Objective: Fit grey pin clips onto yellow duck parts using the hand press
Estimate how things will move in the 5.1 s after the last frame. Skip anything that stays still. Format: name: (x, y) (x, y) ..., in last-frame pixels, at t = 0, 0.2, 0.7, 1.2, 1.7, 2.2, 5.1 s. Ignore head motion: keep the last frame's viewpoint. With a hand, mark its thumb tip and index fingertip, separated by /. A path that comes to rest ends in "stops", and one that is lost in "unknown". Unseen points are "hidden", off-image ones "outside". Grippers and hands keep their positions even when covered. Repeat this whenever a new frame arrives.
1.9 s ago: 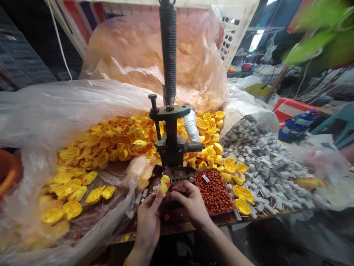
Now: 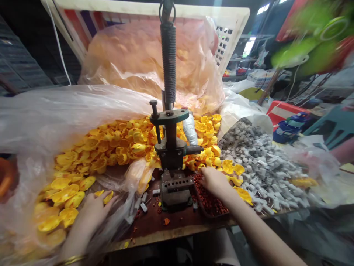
yellow duck part: hidden (99, 194) (166, 205) (166, 205) (159, 191) (165, 189) hidden
yellow duck part: (59, 219) (59, 219) (59, 219) (59, 219) (59, 219) (59, 219) (111, 194)
right hand: (204, 176)/(203, 178) (206, 176)/(203, 176) (183, 207)/(174, 214) unknown

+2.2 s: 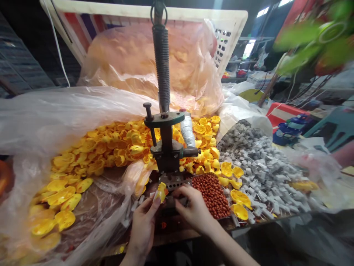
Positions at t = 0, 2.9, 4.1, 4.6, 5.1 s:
yellow duck part: (54, 223) (107, 197) (161, 195) (163, 196) (145, 190)
grey pin clip: hidden (217, 170) (176, 199) hidden hidden
left hand: (161, 196)/(162, 190) (109, 202)/(103, 204) (158, 205)/(163, 184) (156, 208)/(166, 185) (146, 195)/(142, 187)
right hand: (180, 197)/(176, 198) (217, 172)/(213, 166) (174, 203)/(174, 200) (168, 209)/(162, 203) (200, 185)/(200, 190)

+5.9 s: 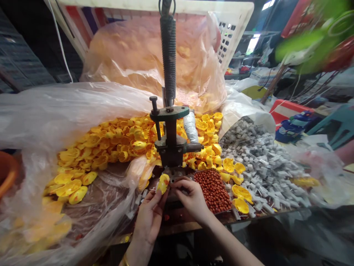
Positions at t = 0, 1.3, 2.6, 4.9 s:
yellow duck part: (163, 183) (171, 175) hidden hidden
left hand: (161, 191)/(160, 186) (172, 180)/(172, 174) (93, 187)/(91, 188) unknown
right hand: (175, 189)/(169, 190) (198, 138)/(195, 143) (204, 121)/(205, 127) (177, 202)/(177, 193)

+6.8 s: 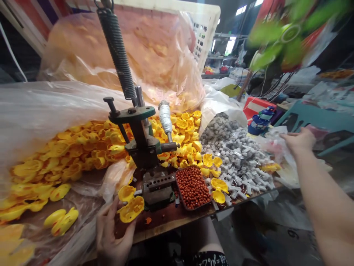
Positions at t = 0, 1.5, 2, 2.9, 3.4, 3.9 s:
tape-wrapped press lever: (165, 118) (165, 118) (165, 118) (165, 118) (165, 118) (164, 105)
yellow duck part: (130, 205) (145, 201) (136, 198) (141, 194) (142, 181) (151, 179)
grey pin clip: hidden (147, 217) (135, 207) (140, 192) (142, 186) (152, 183)
left hand: (133, 212)/(117, 198) (138, 215)/(139, 197) (138, 208)/(135, 200) (140, 202)/(142, 198) (147, 189)/(148, 182) (152, 184)/(155, 183)

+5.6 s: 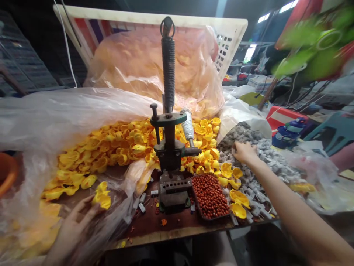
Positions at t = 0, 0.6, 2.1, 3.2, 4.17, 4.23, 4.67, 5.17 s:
tape-wrapped press lever: (188, 126) (188, 126) (188, 126) (188, 126) (192, 110) (192, 109) (194, 111) (189, 132)
yellow duck part: hidden (162, 200) (159, 199) (161, 191) (170, 179) (170, 179) (162, 181) hidden
grey pin clip: hidden (181, 203) (162, 206) hidden (169, 183) (170, 183) (161, 183) hidden
right hand: (235, 153)/(233, 149) (177, 207)/(179, 198) (200, 182)/(199, 186) (166, 200)/(167, 200) unknown

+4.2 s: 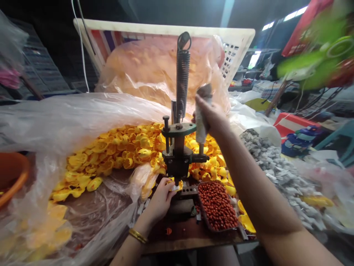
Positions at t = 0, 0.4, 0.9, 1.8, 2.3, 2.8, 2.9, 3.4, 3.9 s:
tape-wrapped press lever: (202, 115) (203, 117) (197, 137) stops
yellow duck part: (177, 185) (169, 186) hidden hidden hidden hidden hidden hidden hidden
yellow duck part: (94, 184) (94, 184) (96, 182) (131, 194) (170, 207) (164, 204) (166, 197) (174, 198) (175, 198)
grey pin clip: (176, 188) (167, 188) hidden hidden hidden hidden hidden hidden hidden
grey pin clip: hidden hidden hidden (208, 190) (185, 200) (160, 211) (159, 204) hidden hidden
left hand: (177, 190)/(180, 190) (169, 190)/(169, 188) (108, 185)/(104, 188) unknown
right hand: (197, 101)/(197, 111) (202, 103)/(198, 113) (225, 154)/(228, 156) (205, 194)/(205, 191) (170, 229)/(161, 223) (210, 191)/(208, 195) (210, 192)/(207, 196) (189, 205)/(187, 207) (177, 209)/(176, 206)

